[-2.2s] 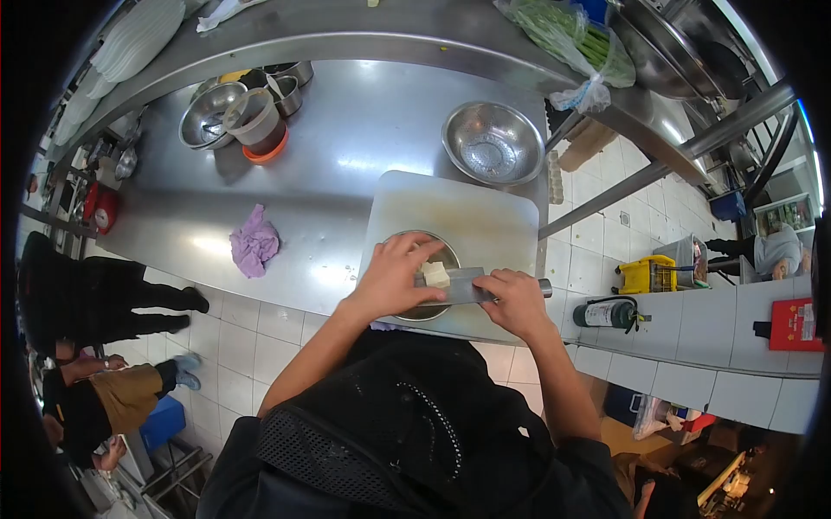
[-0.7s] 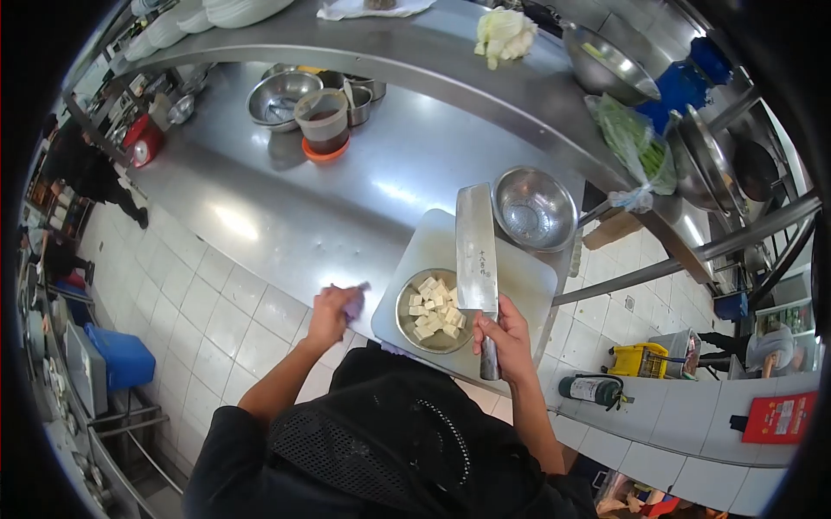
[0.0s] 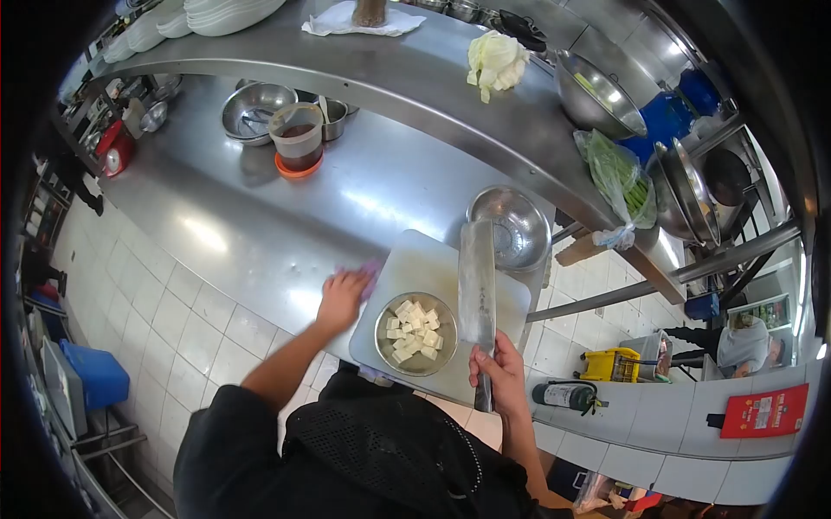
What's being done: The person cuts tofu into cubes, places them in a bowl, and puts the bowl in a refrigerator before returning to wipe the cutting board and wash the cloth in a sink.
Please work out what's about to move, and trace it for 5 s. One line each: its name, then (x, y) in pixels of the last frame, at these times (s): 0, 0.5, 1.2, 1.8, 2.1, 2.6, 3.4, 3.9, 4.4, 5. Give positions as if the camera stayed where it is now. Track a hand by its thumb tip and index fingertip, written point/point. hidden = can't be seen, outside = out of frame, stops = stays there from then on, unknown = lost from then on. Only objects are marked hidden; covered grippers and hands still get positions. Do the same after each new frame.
steel cleaver: (478, 298) (300, 281) (289, 269) (424, 278) (475, 284) (467, 291) (471, 300) stops
purple cloth: (364, 276) (298, 349) (234, 341) (222, 297) (316, 326) (287, 346) (202, 435) (154, 424) (138, 403) (168, 404)
left hand: (360, 295)/(370, 275) (286, 323)/(300, 303) (237, 312)/(249, 293) (230, 277)/(246, 260) (320, 300)/(325, 306) (249, 309)/(257, 307) (187, 417)/(190, 415) (167, 418)/(158, 399) (141, 400)/(134, 363) (172, 407)/(172, 364)
right hand: (475, 353)/(477, 329) (348, 361)/(325, 327) (329, 332)/(319, 322) (436, 311)/(443, 324) (490, 323)/(492, 322) (488, 324)/(494, 310) (186, 387)/(182, 382) (163, 352)/(161, 349) (197, 356)/(196, 349) (183, 358)/(170, 355)

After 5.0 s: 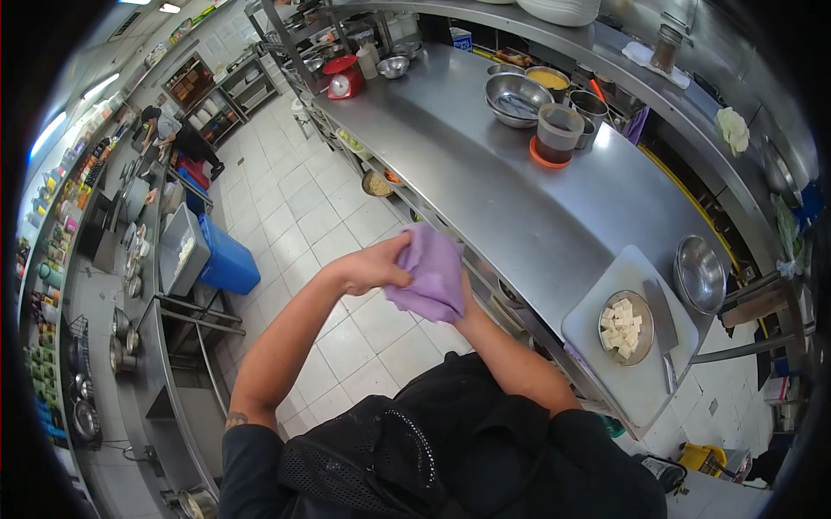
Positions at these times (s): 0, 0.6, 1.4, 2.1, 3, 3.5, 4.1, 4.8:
small steel bowl of tofu cubes: (625, 327) (625, 327) (625, 327) (625, 327) (625, 327) (625, 327) (627, 324) (584, 254)
purple cloth: (430, 272) (439, 293) (425, 247) (450, 287) (546, 264) (533, 224) (567, 282) (527, 292)
left hand: (412, 284)/(425, 250) (409, 281)/(414, 275) (384, 198)/(391, 197) (410, 268)/(429, 241) (521, 249)/(529, 239) (536, 240)/(545, 222) (557, 296)/(583, 285) (556, 292)/(563, 269)
right hand: (442, 249)/(412, 246) (461, 264)/(446, 267) (493, 264)/(501, 258) (452, 292)/(441, 273) (578, 280)/(578, 270) (666, 329)/(673, 317) (643, 350)/(649, 350) (604, 294)/(614, 297)

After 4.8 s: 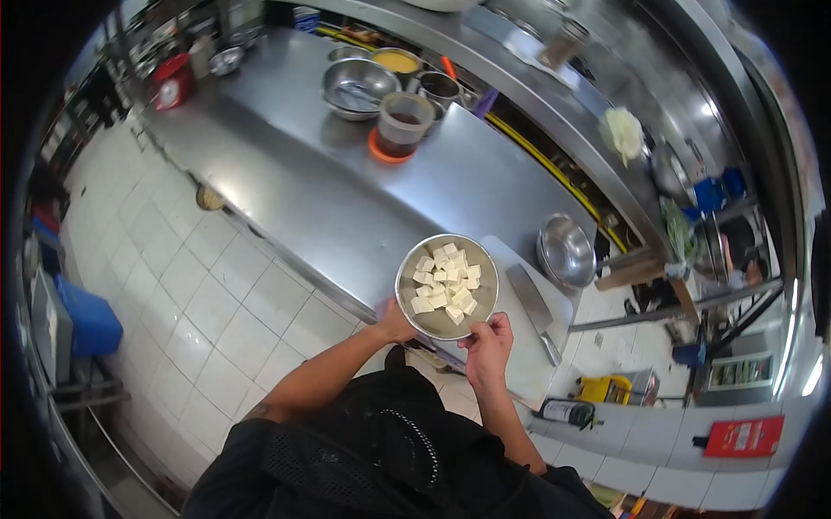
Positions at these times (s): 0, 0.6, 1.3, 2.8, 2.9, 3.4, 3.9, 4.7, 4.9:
small steel bowl of tofu cubes: (447, 285) (332, 321) (353, 517) outside outside outside outside outside outside
purple cloth: (386, 311) (416, 300) stops
left hand: (418, 310)/(420, 284) (311, 454)/(309, 448) outside outside outside outside outside outside outside
right hand: (474, 321)/(485, 322) (368, 324)/(360, 314) (376, 515)/(364, 514) outside outside outside outside outside outside

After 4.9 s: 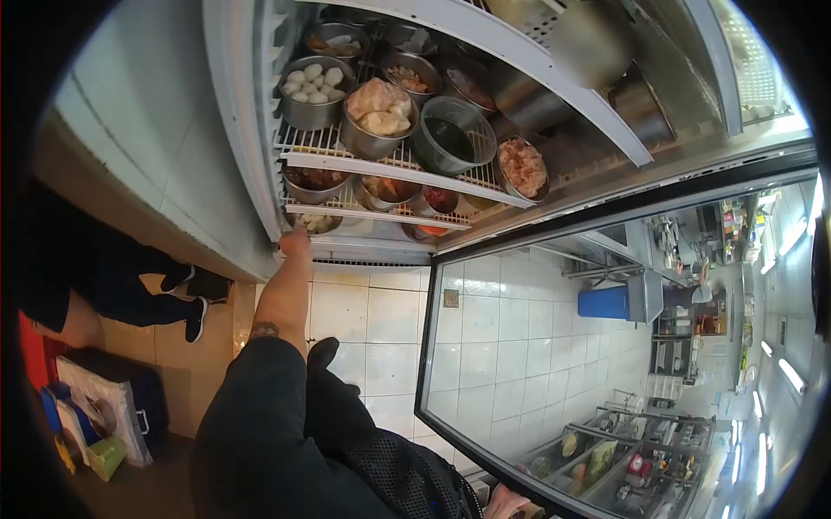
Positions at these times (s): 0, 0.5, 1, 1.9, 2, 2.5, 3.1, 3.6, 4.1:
glass refrigerator door: (608, 350) (598, 359) outside stops
left hand: (300, 226)/(301, 230) (352, 358)/(352, 360) (438, 495)/(450, 485) (457, 445)/(459, 436) (467, 441)/(469, 432) (556, 433)/(554, 428) outside outside outside
right hand: (537, 480)/(530, 477) (530, 487)/(524, 475) (467, 510)/(478, 496) outside outside outside outside outside outside

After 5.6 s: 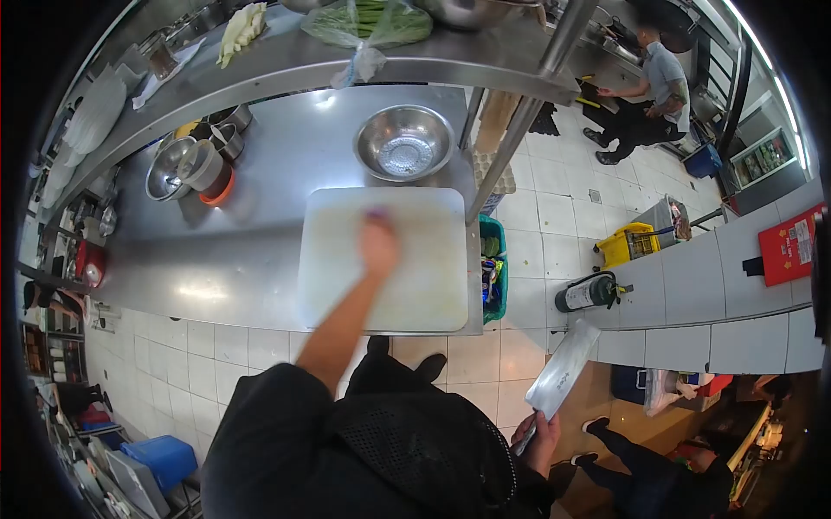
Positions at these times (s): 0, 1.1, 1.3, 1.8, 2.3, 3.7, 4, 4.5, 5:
steel cleaver: (561, 374) (394, 336) (334, 337) (384, 322) (354, 304) (383, 258) (326, 248) (377, 263) (318, 261)
purple cloth: (377, 218) (227, 263) (241, 265) (252, 266) (254, 270) (235, 277) stops
left hand: (387, 224)/(386, 223) (227, 249)/(237, 232) (230, 248)/(239, 235) (241, 249)/(251, 238) (245, 252)/(257, 242) (227, 259)/(235, 249) stops
right hand: (541, 410)/(539, 404) (416, 395)/(423, 365) (366, 396)/(363, 368) (375, 388)/(387, 367) (350, 368)/(357, 344) (347, 304)/(365, 284) (321, 310)/(332, 286) (342, 307)/(358, 287) (316, 316)/(327, 291)

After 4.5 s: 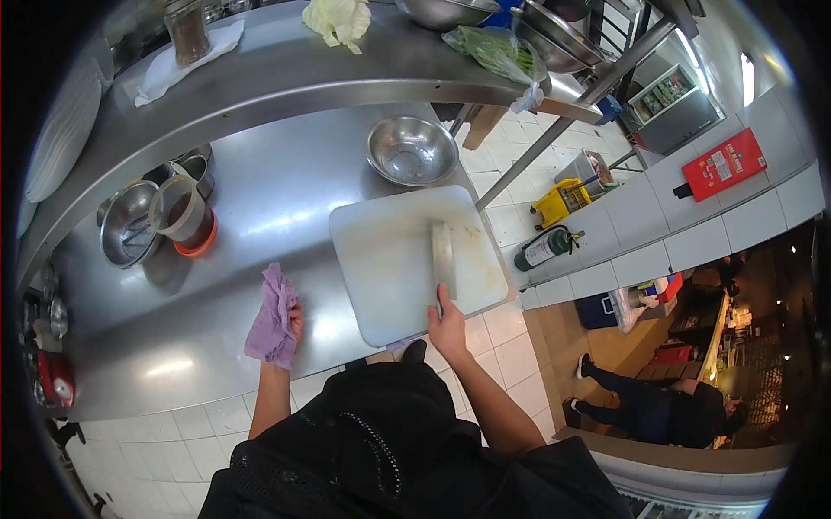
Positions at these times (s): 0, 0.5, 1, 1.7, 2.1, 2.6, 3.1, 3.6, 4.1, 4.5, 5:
steel cleaver: (441, 259) (378, 276) (437, 252) (423, 233) (453, 231) (457, 248) (410, 281) (456, 274) (504, 252) (544, 242) (530, 239)
purple cloth: (273, 319) (276, 321) (280, 318) (302, 319) (316, 329) (318, 334) (341, 332) (345, 331) (351, 328) (384, 329) (391, 331)
left hand: (271, 299)/(279, 282) (272, 300)/(280, 285) (280, 298)/(291, 282) (298, 296)/(312, 285) (314, 301)/(331, 293) (320, 305)/(336, 299) (343, 304)/(358, 300) (348, 304)/(364, 298) (350, 301)/(365, 295) (377, 305)/(388, 288) (386, 308)/(395, 291)
right hand: (421, 310)/(428, 287) (397, 329)/(401, 301) (413, 299)/(421, 275) (409, 283)/(417, 257) (424, 271)/(437, 248) (437, 291)/(450, 268) (428, 333)/(431, 306) (454, 332)/(457, 307) (503, 296)/(510, 274) (551, 273)/(545, 263) (525, 275)/(532, 259)

